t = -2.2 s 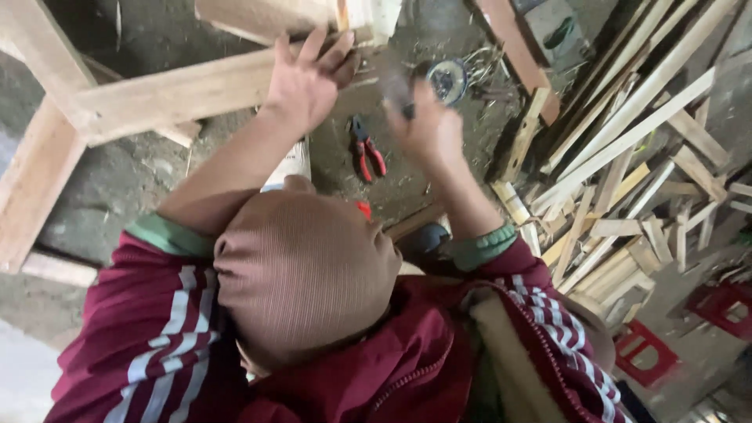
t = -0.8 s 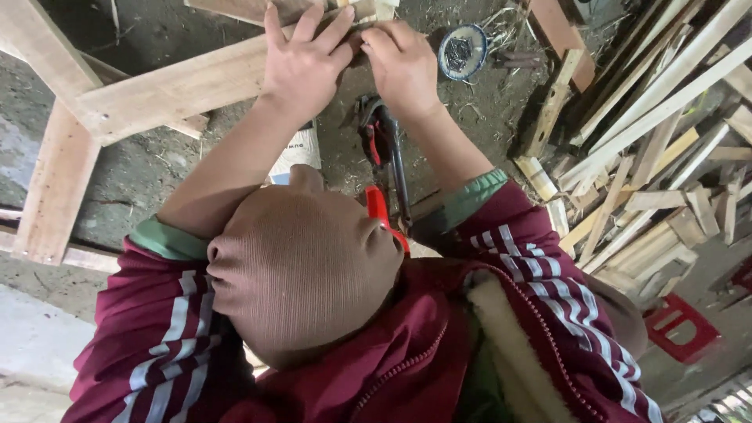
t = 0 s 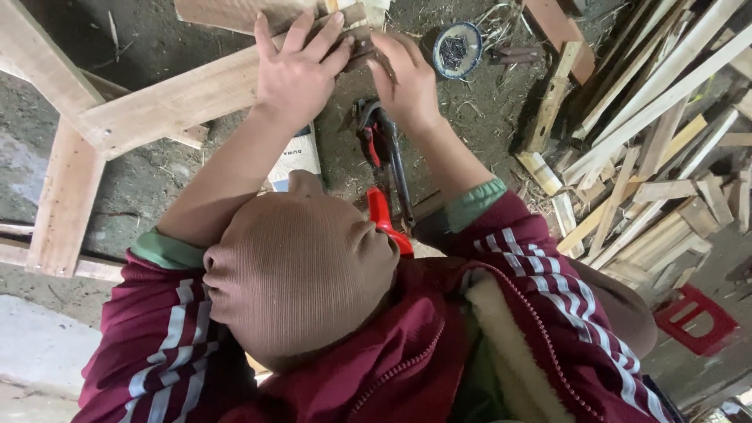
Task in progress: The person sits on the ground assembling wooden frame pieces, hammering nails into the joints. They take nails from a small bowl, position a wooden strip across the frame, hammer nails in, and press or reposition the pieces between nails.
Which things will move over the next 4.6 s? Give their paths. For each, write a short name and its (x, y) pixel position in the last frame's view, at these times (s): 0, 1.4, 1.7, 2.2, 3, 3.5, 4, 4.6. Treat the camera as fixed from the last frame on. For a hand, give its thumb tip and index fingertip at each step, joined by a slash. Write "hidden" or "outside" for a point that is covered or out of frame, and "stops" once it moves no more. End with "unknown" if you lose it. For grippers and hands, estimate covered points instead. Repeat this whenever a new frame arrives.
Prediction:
claw hammer with dark handle: (391, 153) (422, 103) (410, 87) (419, 128) (406, 131) (412, 134) stops
left hand: (333, 60)/(344, 38) (331, 78)/(353, 38) (335, 75)/(351, 44) (339, 61)/(351, 31) (333, 62)/(348, 33) (327, 67)/(351, 38) stops
right hand: (371, 63)/(372, 34) (403, 99)/(407, 101) (391, 86)/(396, 79) (400, 127)/(414, 114) (393, 133)/(409, 108) (411, 97)/(415, 109) (457, 72)/(450, 79) (453, 73)/(446, 75)

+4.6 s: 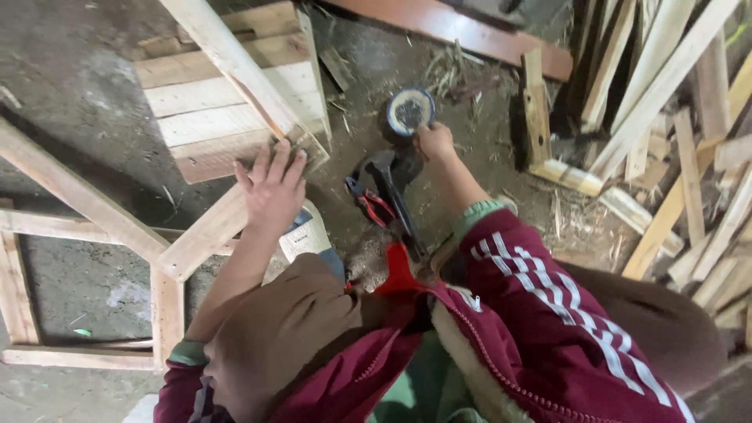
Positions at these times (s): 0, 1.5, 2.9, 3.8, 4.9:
small blue-rimmed bowl of nails: (410, 112) (401, 105) (402, 69) (393, 69) (393, 69)
right hand: (421, 127)/(417, 131) (418, 118)/(417, 119) (415, 85)/(408, 94) (395, 82)/(404, 71) (396, 81)/(403, 75)

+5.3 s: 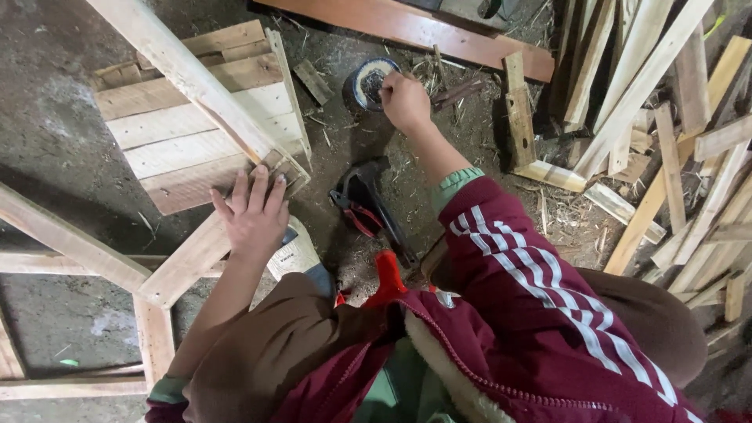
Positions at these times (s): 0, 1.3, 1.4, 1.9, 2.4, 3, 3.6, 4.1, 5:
claw hammer with dark handle: (376, 202) (371, 202) (371, 202) (381, 200) (368, 202) (351, 202) (383, 209) stops
left hand: (286, 199)/(280, 177) (275, 205)/(284, 167) (276, 202)/(283, 166) (277, 201)/(286, 166) stops
right hand: (390, 91)/(387, 95) (380, 208)/(391, 192) (382, 208)/(391, 194) (390, 204)/(395, 193) (368, 188)/(375, 182) (356, 196)/(360, 189) (375, 193)/(387, 191) stops

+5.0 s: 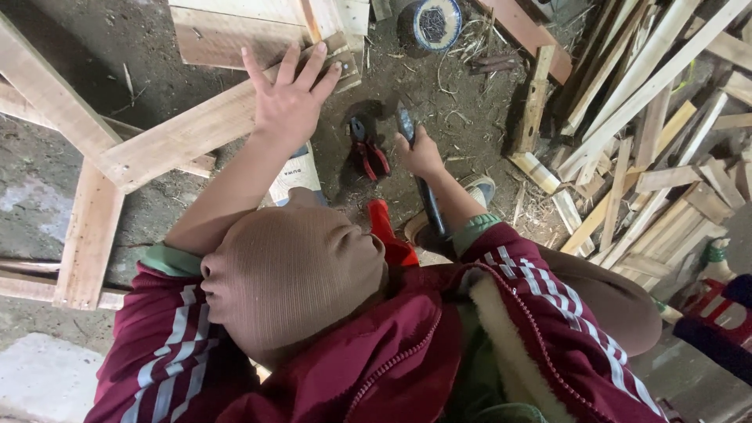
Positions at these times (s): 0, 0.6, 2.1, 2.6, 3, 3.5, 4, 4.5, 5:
claw hammer with dark handle: (412, 147) (413, 147) (388, 117) (395, 109) (384, 111) (406, 135) (401, 177) stops
left hand: (309, 105)/(336, 64) (307, 105)/(336, 64) (322, 103)/(339, 65) (321, 100)/(340, 68) (322, 89)/(335, 64) (331, 80)/(334, 59) (335, 76)/(343, 65) stops
right hand: (400, 137)/(408, 141) (401, 138)/(408, 140) (386, 130)/(408, 115) (389, 125)/(417, 107) (386, 129)/(408, 104) (401, 150)/(412, 135) (350, 109)/(367, 70) (338, 107)/(355, 72) (334, 102)/(351, 68)

